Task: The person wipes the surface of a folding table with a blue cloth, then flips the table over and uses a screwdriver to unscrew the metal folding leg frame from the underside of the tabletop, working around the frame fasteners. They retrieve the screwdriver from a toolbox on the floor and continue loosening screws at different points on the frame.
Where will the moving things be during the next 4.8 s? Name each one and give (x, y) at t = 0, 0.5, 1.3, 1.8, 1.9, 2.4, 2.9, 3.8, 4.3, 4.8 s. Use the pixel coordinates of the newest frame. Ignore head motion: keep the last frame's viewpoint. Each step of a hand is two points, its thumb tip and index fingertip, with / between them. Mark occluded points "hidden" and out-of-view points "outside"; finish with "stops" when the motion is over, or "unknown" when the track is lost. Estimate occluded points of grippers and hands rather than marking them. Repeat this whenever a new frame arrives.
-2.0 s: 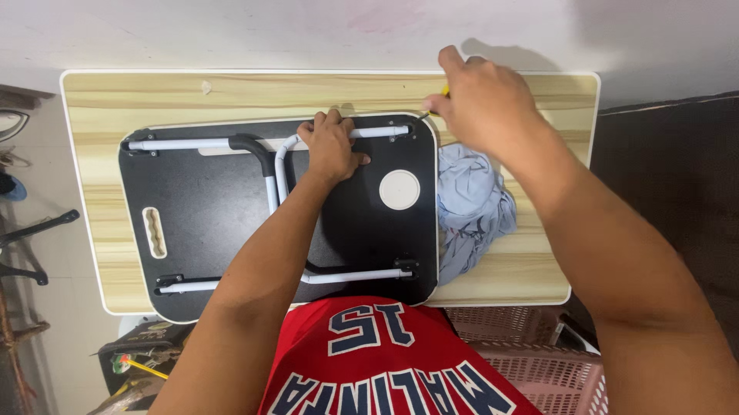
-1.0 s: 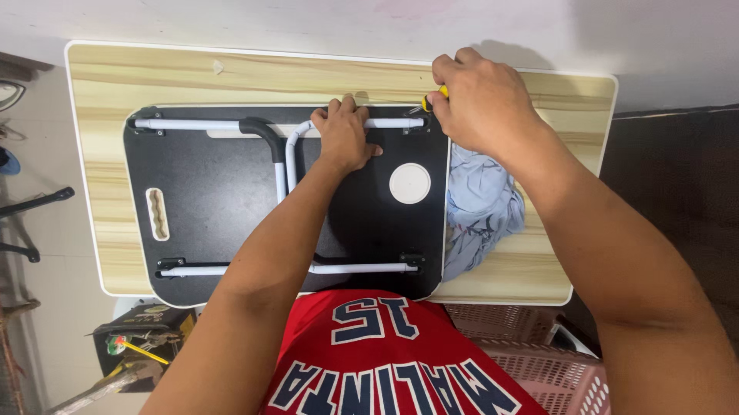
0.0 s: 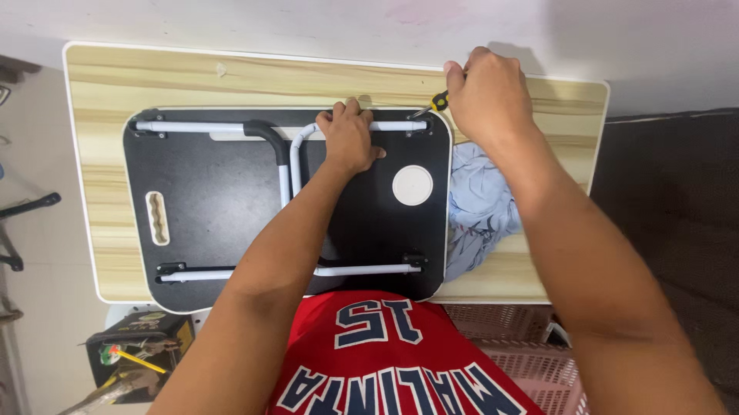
yellow and black screwdriver: (445, 98) (438, 103) (429, 104) (426, 109) (436, 88) (437, 93) (432, 99) (425, 105) (427, 109) (431, 115)
right hand: (449, 63)/(468, 74) (426, 95)/(461, 107) (414, 126)/(419, 91) (418, 123)/(410, 87) (416, 99)/(443, 82) (419, 109)/(440, 66) (411, 117)/(426, 75) (431, 129)/(417, 108) (436, 122)/(416, 115) (439, 120)/(436, 99)

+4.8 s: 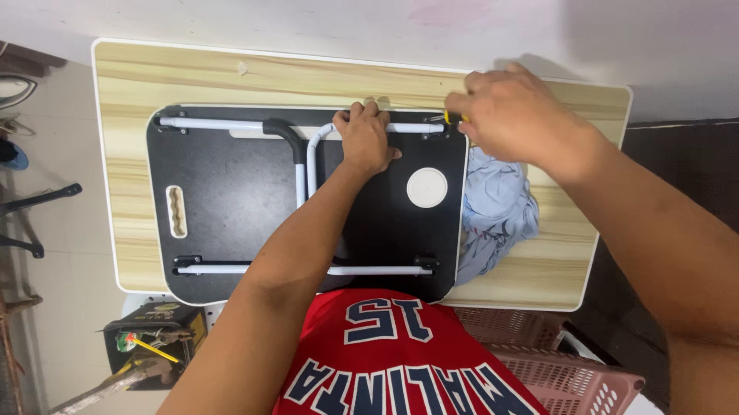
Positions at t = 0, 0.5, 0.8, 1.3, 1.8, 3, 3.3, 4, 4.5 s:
yellow and black screwdriver: (455, 116) (456, 104) (457, 110) (455, 111) (451, 115) (492, 133) (493, 134) (477, 153) (492, 136)
right hand: (463, 122)/(461, 101) (453, 105)/(482, 97) (460, 126)/(451, 82) (468, 120)/(450, 100) (449, 133)/(437, 114) (493, 139)/(506, 115) (494, 140)/(507, 118) (477, 161)/(493, 147) (508, 101)/(503, 117)

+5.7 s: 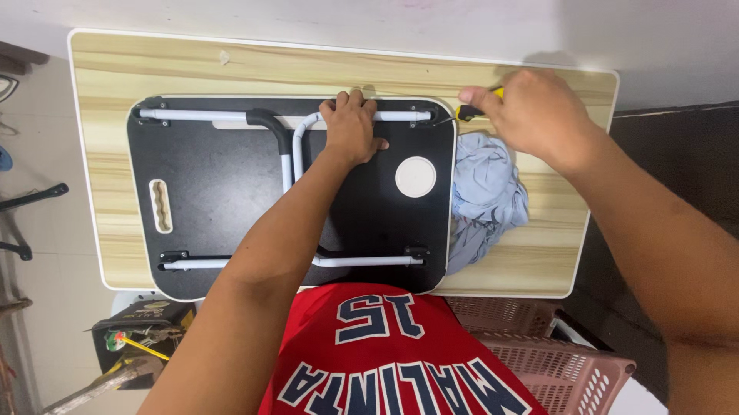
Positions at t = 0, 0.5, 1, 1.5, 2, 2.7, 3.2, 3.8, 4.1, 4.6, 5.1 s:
yellow and black screwdriver: (476, 107) (477, 103) (486, 100) (484, 100) (478, 118) (478, 115) (483, 113) (475, 122) (476, 117) (455, 138) (467, 132)
right hand: (465, 107)/(508, 113) (468, 117)/(501, 108) (474, 109)/(504, 102) (476, 112)/(500, 85) (463, 139)/(495, 109) (485, 126)/(508, 118) (478, 109)/(512, 102) (475, 132)/(497, 118) (462, 128)/(482, 86) (458, 146)/(445, 125) (468, 140)/(465, 121)

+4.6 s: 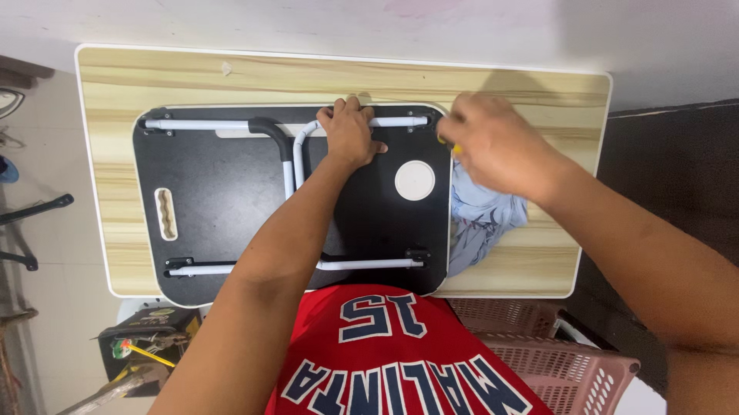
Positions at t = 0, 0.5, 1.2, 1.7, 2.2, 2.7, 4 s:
yellow and black screwdriver: (451, 142) (462, 136) (444, 131) (446, 128) (431, 124) (429, 124) (422, 120)
left hand: (387, 153)/(369, 124) (387, 153)/(371, 121) (385, 153)/(369, 122) (387, 153)/(370, 122) (386, 151)/(370, 121) (386, 151)/(371, 117) (383, 145)/(380, 97)
right hand: (454, 150)/(442, 129) (463, 143)/(460, 126) (447, 145)/(445, 116) (447, 139)/(450, 111) (429, 107)/(462, 120) (425, 128)/(454, 133) (439, 117)/(422, 105)

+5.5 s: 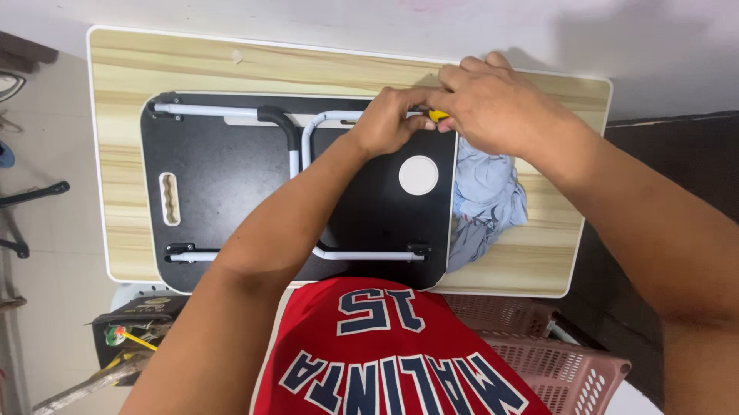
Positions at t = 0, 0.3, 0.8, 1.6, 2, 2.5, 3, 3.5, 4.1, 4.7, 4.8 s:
yellow and black screwdriver: (435, 114) (433, 94) (435, 106) (437, 94) (442, 104) (433, 103) (445, 94) (434, 109) (433, 104) (438, 113) (442, 102)
right hand: (442, 127)/(430, 94) (430, 112)/(457, 90) (436, 127)/(445, 87) (425, 109)/(450, 86) (451, 125)/(427, 116) (431, 115)/(431, 84) (430, 109)/(461, 92) (435, 132)/(428, 90) (427, 126)/(431, 77) (444, 127)/(432, 96) (433, 118)/(447, 72)

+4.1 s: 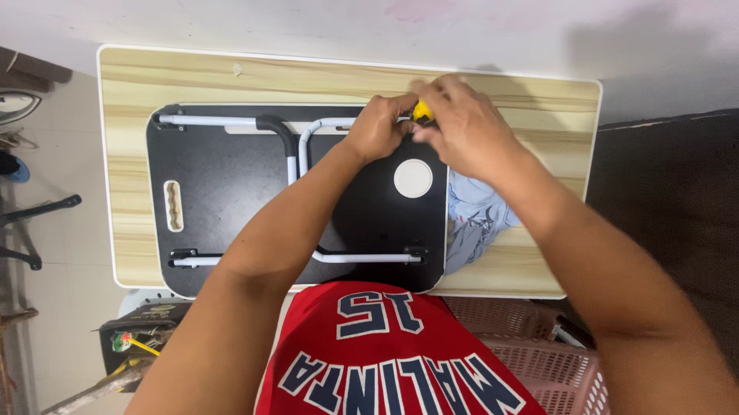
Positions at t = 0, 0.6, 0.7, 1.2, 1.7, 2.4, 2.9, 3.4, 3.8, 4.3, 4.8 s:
yellow and black screwdriver: (423, 112) (427, 121) (431, 109) (425, 120) (438, 111) (439, 125) (430, 129) (426, 132) (427, 129) (422, 130) (421, 139)
left hand: (420, 127)/(426, 103) (426, 134)/(433, 108) (428, 127)/(430, 103) (429, 131)/(435, 94) (410, 136)/(405, 97) (359, 166)/(345, 129) (363, 163)/(346, 133) (364, 161)/(347, 132) (365, 162)/(349, 132) (368, 162)/(351, 132) (366, 164)/(356, 124)
right hand: (418, 133)/(420, 86) (434, 133)/(421, 104) (423, 125)/(435, 81) (431, 132)/(421, 113) (436, 101)/(443, 90) (428, 104)/(444, 92) (413, 112)/(426, 99) (440, 144)/(423, 129) (426, 128)/(460, 137) (406, 148)/(417, 109) (417, 150)/(429, 134)

